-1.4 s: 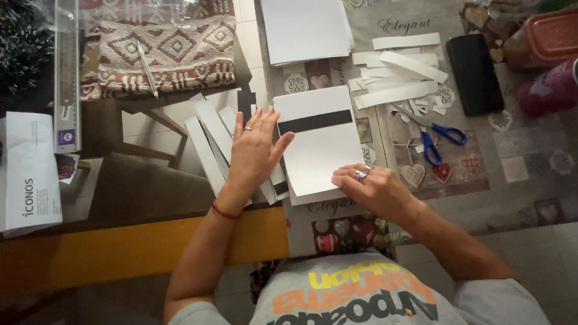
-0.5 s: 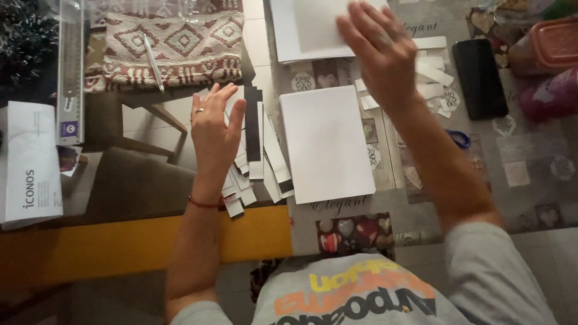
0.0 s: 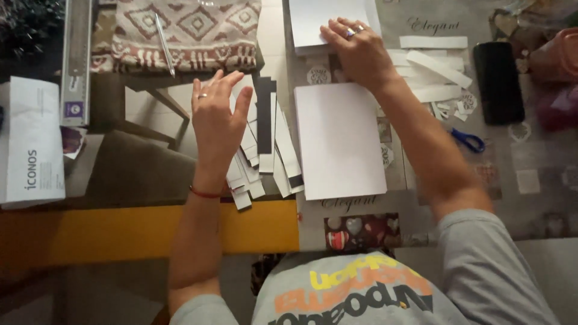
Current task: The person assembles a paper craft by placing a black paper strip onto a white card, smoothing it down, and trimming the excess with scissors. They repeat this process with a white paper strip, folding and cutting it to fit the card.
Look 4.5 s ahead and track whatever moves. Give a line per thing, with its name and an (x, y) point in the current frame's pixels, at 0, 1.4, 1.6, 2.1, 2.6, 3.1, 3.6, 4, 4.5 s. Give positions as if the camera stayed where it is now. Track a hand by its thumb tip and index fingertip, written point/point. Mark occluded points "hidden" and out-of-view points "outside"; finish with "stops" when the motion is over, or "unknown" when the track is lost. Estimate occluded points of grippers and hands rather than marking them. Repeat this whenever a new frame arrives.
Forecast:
white card with black stripe: (332, 9) (345, 32) stops
black adhesive strip: (264, 116) (264, 116) (263, 116) (268, 118) (333, 102) (397, 126) (405, 110) (410, 113) (385, 112)
blue-handled scissors: (462, 137) (462, 137) (462, 137) (462, 137) (462, 137) (462, 137) (465, 139) (474, 144) (467, 145)
left hand: (248, 89)/(243, 77) (270, 142)/(246, 89) (270, 140)/(251, 92) (271, 138)/(248, 88) (275, 105)/(274, 100) (337, 134)/(338, 130) (335, 118)/(339, 118) (340, 117)/(343, 119) (331, 113)/(329, 113)
right hand: (336, 38)/(322, 31) (267, 86)/(261, 69) (266, 84)/(261, 69) (266, 78)/(262, 71) (349, 88)/(353, 79) (423, 131)/(419, 129) (463, 168)/(472, 142) (467, 175)/(476, 156) (465, 169)/(470, 155)

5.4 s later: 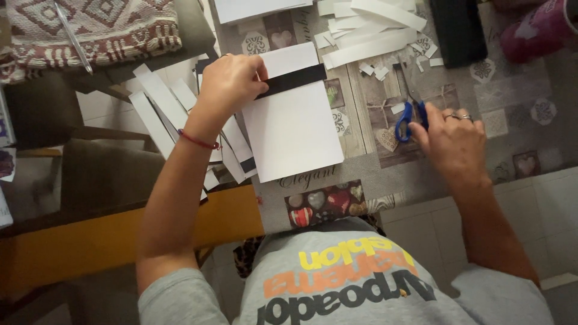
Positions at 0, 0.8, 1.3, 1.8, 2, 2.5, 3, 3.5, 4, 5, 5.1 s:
black adhesive strip: (284, 82) (285, 83) (286, 83) (289, 84) (304, 75) (338, 71) (343, 70) (350, 67) (347, 64) (296, 67) (285, 71)
blue-handled scissors: (409, 101) (414, 106) (414, 108) (413, 108) (399, 120) (382, 106) (387, 103) (395, 103) (416, 93) (403, 95) (403, 95)
white backing paper strip: hidden hidden hidden hidden hidden hidden hidden hidden hidden (298, 64) (287, 69)
left hand: (261, 85)/(263, 82) (258, 85)/(261, 81) (258, 86)/(259, 84) (266, 85)/(265, 86) (281, 76)/(280, 79) (314, 73)/(313, 72) (319, 70)/(319, 68) (325, 66)/(321, 71) (326, 63)/(322, 67) (284, 99)/(273, 96) (287, 104)/(276, 97)
right hand: (411, 128)/(430, 104) (419, 132)/(432, 117) (424, 131)/(437, 117) (419, 133)/(432, 112) (392, 147)/(391, 126) (367, 138)/(369, 120) (371, 134)/(374, 120) (381, 128)/(382, 122) (395, 114)/(407, 103) (303, 63)/(292, 44) (279, 51)/(261, 46)

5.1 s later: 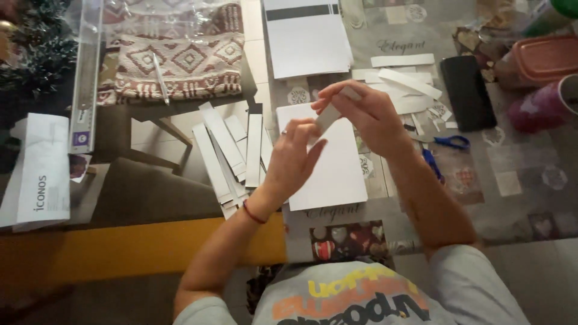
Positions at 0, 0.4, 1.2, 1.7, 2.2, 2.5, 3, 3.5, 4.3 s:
black adhesive strip: (329, 115) (320, 127) (299, 120) (306, 114) stops
white backing paper strip: (331, 113) (321, 125) (297, 118) hidden hidden hidden hidden hidden (309, 106)
left hand: (325, 141)/(317, 134) (314, 140)/(320, 124) (290, 128)/(295, 120) (305, 145)/(303, 120) (309, 143)/(303, 114) (312, 144)/(305, 113) (315, 147)/(305, 115) (315, 149)/(305, 115) (319, 153)/(306, 116)
right hand: (329, 98)/(315, 94) (315, 140)/(310, 124) (308, 123)/(306, 116) (307, 123)/(305, 111) (309, 122)/(307, 113) (310, 122)/(308, 113) (309, 122)/(308, 113) (309, 123)/(307, 111) (314, 119)/(311, 111)

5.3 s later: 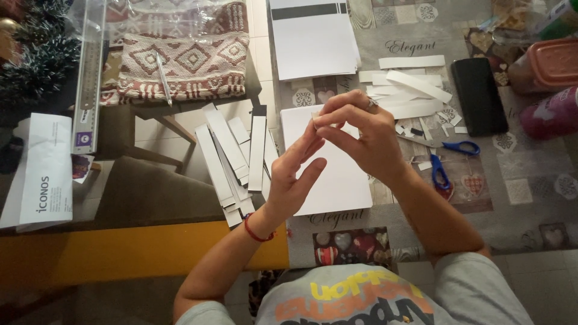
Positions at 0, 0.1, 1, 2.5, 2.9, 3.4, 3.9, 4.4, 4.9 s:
black adhesive strip: (315, 120) (315, 120) (306, 131) (308, 117) (313, 122) (316, 122) (335, 123) (325, 122) (322, 131)
white backing paper strip: (316, 117) (316, 117) (307, 131) (406, 104) (411, 101) stops
left hand: (324, 162)/(313, 125) (324, 161)/(313, 125) (308, 146)/(301, 134) (277, 130)/(281, 129) (280, 133)/(288, 129) (279, 132)/(288, 128) (290, 128)/(295, 119) (291, 124)/(290, 121) (285, 127)/(282, 132)
right hand: (320, 129)/(317, 119) (321, 128)/(317, 118) (310, 137)/(311, 140) (428, 90)/(435, 73) (349, 131)/(358, 112) (348, 127)/(348, 122) (365, 120)/(370, 111) (359, 125)/(362, 113) (361, 123)/(361, 124)

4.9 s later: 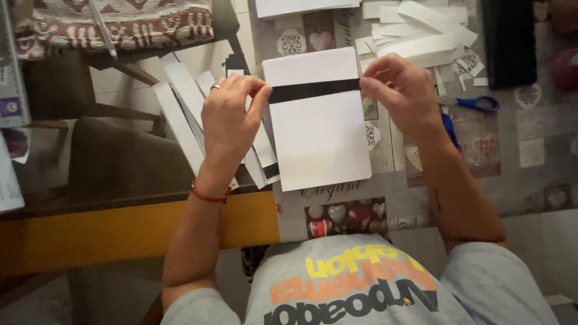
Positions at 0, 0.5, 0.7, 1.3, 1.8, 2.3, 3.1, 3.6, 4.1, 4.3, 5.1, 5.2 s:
left hand: (268, 87)/(264, 93) (271, 88)/(265, 98) (274, 82)/(266, 91) (270, 79)/(263, 86) (271, 81)/(261, 87) (271, 81)/(261, 87) (270, 81)/(261, 87) (270, 81)/(261, 88) (271, 81)/(260, 89) (272, 83)/(260, 88) (313, 128)/(307, 86) (318, 130)/(308, 86)
right hand: (363, 78)/(364, 78) (360, 83)/(361, 87) (361, 75)/(362, 80) (357, 73)/(358, 77) (357, 74)/(358, 79) (354, 75)/(357, 79) (355, 74)/(356, 80) (356, 75)/(357, 79) (354, 73)/(354, 78) (353, 73)/(356, 76) (302, 142)/(303, 89) (310, 141)/(314, 84)

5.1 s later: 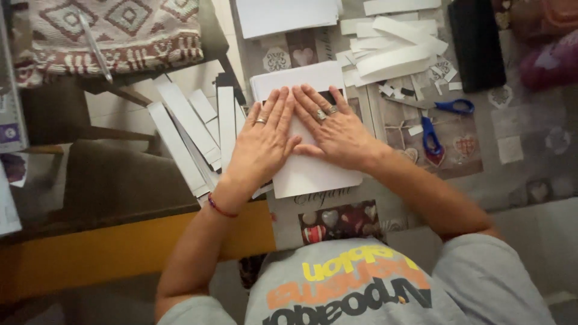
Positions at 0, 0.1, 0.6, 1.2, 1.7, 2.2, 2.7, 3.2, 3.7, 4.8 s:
white card: (303, 131) (303, 131) (309, 129) (305, 130) (305, 129) (303, 129) (301, 125) (318, 62) outside (282, 5)
black adhesive strip: (298, 99) (301, 101) (306, 102) (300, 102) (299, 103) (299, 103) (298, 104) (279, 26) outside hidden
left hand: (301, 137)/(293, 98) (306, 138)/(294, 98) (304, 151)/(263, 105) (285, 138)/(258, 106) (279, 132)/(254, 103) (269, 130)/(258, 100) (247, 119)/(248, 96) (224, 114)/(225, 90) (229, 114)/(222, 94) (239, 124)/(210, 116)
right hand: (292, 151)/(289, 101) (299, 149)/(300, 96) (317, 142)/(347, 86) (324, 141)/(350, 95) (337, 135)/(353, 94) (317, 194)/(310, 168) (334, 177)/(324, 171) (364, 68)/(353, 70) (294, 1)/(269, 6) (241, 74)/(231, 81)

